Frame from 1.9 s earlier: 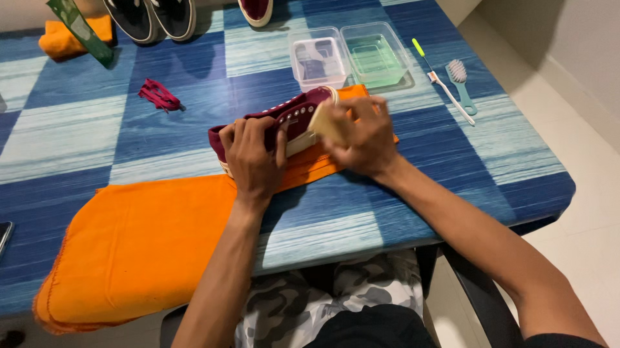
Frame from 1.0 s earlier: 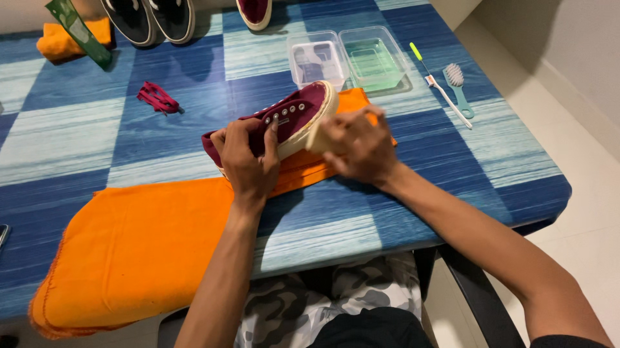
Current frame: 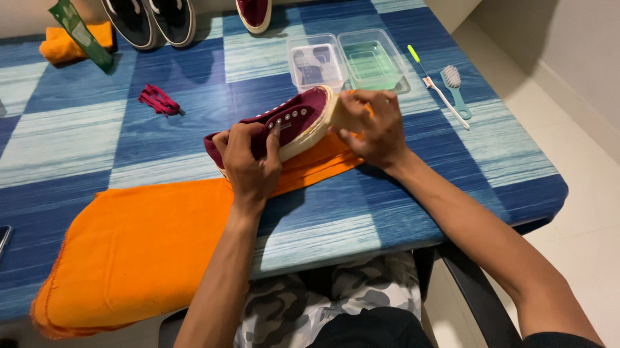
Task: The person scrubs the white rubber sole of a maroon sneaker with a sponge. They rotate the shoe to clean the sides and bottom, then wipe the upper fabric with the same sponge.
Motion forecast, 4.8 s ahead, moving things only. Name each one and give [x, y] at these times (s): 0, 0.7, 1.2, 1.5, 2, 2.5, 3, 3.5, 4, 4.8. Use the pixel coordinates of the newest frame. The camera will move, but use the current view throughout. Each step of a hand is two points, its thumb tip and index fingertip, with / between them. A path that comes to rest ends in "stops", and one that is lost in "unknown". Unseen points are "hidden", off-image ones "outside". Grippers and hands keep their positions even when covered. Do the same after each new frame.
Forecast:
wooden scrub brush: [347, 115] [337, 125] [341, 114] [313, 152] [317, 147] [321, 139] [339, 121] stops
right hand: [334, 128]/[339, 93] [331, 131]/[334, 108] [333, 128]/[346, 104] [311, 154]/[311, 144] [312, 157]/[312, 135] [318, 152]/[317, 127] [335, 134]/[335, 102] [340, 130]/[342, 100] [337, 133]/[339, 107] [336, 134]/[339, 102]

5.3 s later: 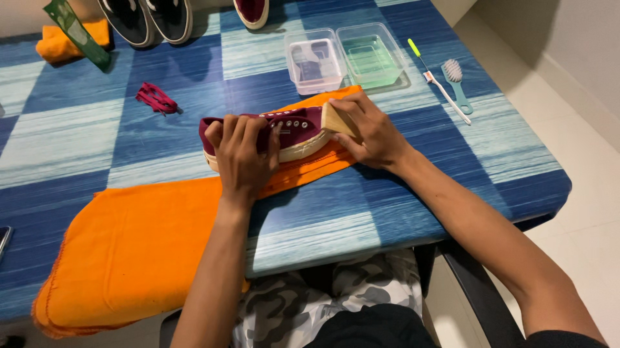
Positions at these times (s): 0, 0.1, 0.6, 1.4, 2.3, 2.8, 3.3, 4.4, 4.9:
maroon sneaker with cream sole: [269, 134] [269, 135] [267, 140] [263, 130] [259, 128] stops
wooden scrub brush: [339, 120] [339, 117] [340, 110] [338, 117] [315, 128] [317, 138] [322, 126] [329, 110] [329, 112]
left hand: [276, 125]/[269, 124] [275, 120]/[277, 119] [305, 151]/[294, 129] [289, 145]/[298, 113] [291, 135]/[290, 118] [290, 136]/[291, 119] [291, 134]/[290, 115] [295, 132]/[289, 115] [293, 135]/[293, 119]
right hand: [334, 134]/[329, 100] [335, 130]/[329, 97] [335, 118]/[339, 89] [326, 130]/[335, 94] [314, 142]/[312, 111] [318, 142]/[313, 128] [320, 147]/[298, 141] [327, 128]/[308, 127] [333, 127]/[317, 116]

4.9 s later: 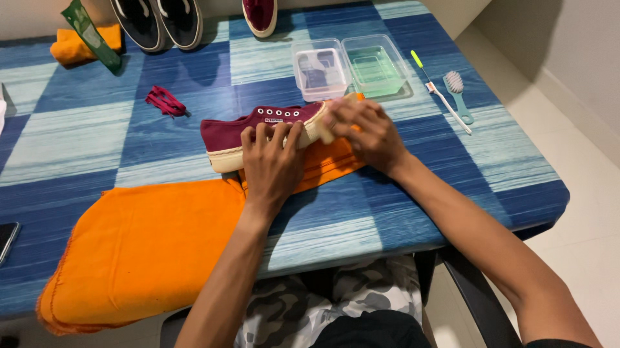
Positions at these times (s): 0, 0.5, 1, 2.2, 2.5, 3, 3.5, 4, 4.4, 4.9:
maroon sneaker with cream sole: [266, 132] [267, 134] [267, 134] [268, 136] [268, 136] [269, 137] [273, 133] [271, 124] [279, 114] [274, 120]
wooden scrub brush: [335, 119] [331, 117] [338, 109] [319, 132] [339, 109] [349, 109] [346, 121] [348, 120] [351, 123] [346, 124]
left hand: [300, 139]/[301, 124] [300, 140]/[301, 126] [305, 140]/[302, 126] [301, 145]/[301, 128] [306, 141]/[305, 126] [306, 140]/[307, 127] [301, 144]/[312, 133] [289, 136]/[305, 124] [278, 131]/[288, 119] [296, 139]/[301, 117]
right hand: [339, 133]/[324, 122] [332, 128]/[324, 111] [332, 128]/[333, 99] [315, 149]/[312, 125] [331, 125]/[336, 96] [338, 116]/[344, 94] [343, 119]/[342, 99] [353, 115]/[348, 95] [354, 130]/[355, 100] [338, 132]/[344, 105]

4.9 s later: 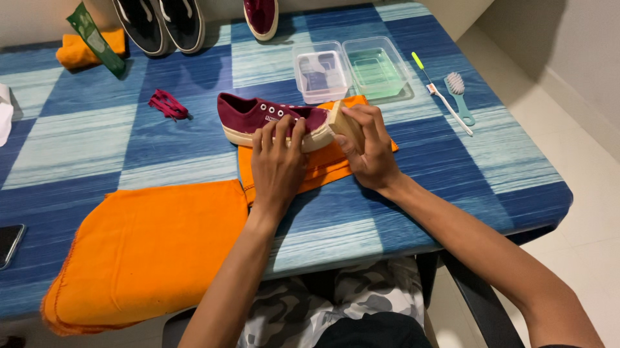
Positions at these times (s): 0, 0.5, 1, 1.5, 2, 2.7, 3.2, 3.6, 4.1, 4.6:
maroon sneaker with cream sole: [274, 124] [273, 124] [273, 124] [273, 124] [273, 124] [269, 122] [266, 121] [265, 122] [268, 104] [271, 105]
wooden scrub brush: [345, 127] [330, 137] [327, 137] [328, 136] [327, 140] [338, 118] [324, 146] [334, 120] [339, 127] [342, 117]
left hand: [296, 142]/[301, 120] [305, 145]/[306, 125] [308, 147]/[306, 126] [304, 147]/[305, 127] [307, 148]/[305, 127] [301, 142]/[296, 122] [289, 141]/[290, 121] [296, 135]/[287, 120] [296, 137]/[295, 122] [296, 137]/[303, 124]
right hand: [337, 135]/[343, 108] [321, 152]/[325, 121] [317, 150]/[316, 122] [318, 152]/[319, 122] [315, 153]/[316, 125] [329, 131]/[332, 105] [322, 162]/[305, 157] [331, 135]/[339, 110] [349, 148]/[345, 112] [341, 135]/[343, 106]

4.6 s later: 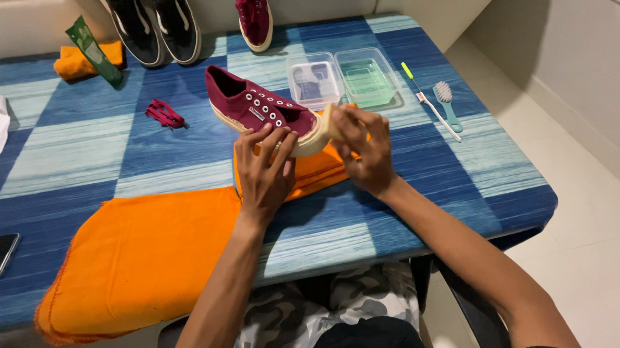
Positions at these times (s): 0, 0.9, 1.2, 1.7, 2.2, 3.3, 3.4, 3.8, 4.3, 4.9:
maroon sneaker with cream sole: [266, 113] [334, 123] [356, 134] [338, 131] [334, 127] [342, 132] [342, 131] [336, 126] [334, 121] [333, 122]
wooden scrub brush: [335, 124] [371, 116] [392, 116] [383, 118] [371, 113] [343, 143] [341, 145] [341, 146] [338, 144] [339, 140]
left hand: [291, 144]/[297, 131] [329, 173]/[341, 164] [334, 168]/[343, 161] [304, 169]/[309, 142] [319, 166]/[308, 138] [316, 174]/[316, 151] [316, 175]/[318, 152] [309, 170]/[307, 141] [308, 165]/[303, 132] [309, 162]/[303, 136]
right hand: [334, 142]/[336, 114] [381, 105]/[369, 96] [399, 102]/[395, 100] [386, 103]/[392, 100] [362, 112]/[374, 99] [341, 158]/[333, 139] [341, 162]/[333, 144] [340, 163]/[333, 144] [334, 161]/[328, 138] [331, 161]/[326, 136]

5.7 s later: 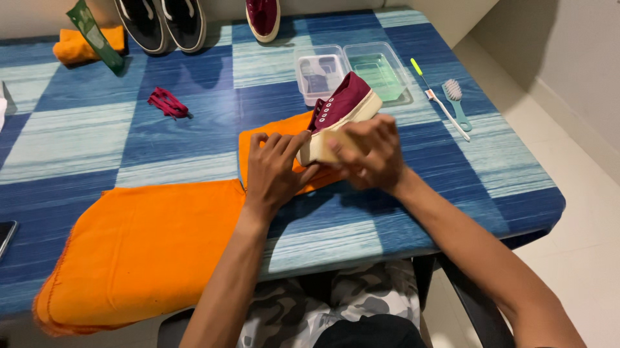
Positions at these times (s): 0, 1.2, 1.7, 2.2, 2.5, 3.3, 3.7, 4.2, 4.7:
wooden scrub brush: [339, 148] [354, 128] [357, 120] [364, 115] [354, 123] [369, 106] [343, 131] [336, 142] [338, 144]
left hand: [317, 159]/[310, 133] [323, 168]/[314, 139] [333, 170]/[322, 146] [323, 168]/[315, 141] [316, 166]/[309, 138] [309, 164]/[302, 132] stops
right hand: [337, 167]/[326, 144] [356, 143]/[352, 119] [353, 129]/[350, 114] [357, 126]/[362, 114] [349, 135]/[349, 120] [358, 111]/[366, 98] [335, 144]/[337, 125] [326, 157]/[327, 137] [331, 159]/[332, 137]

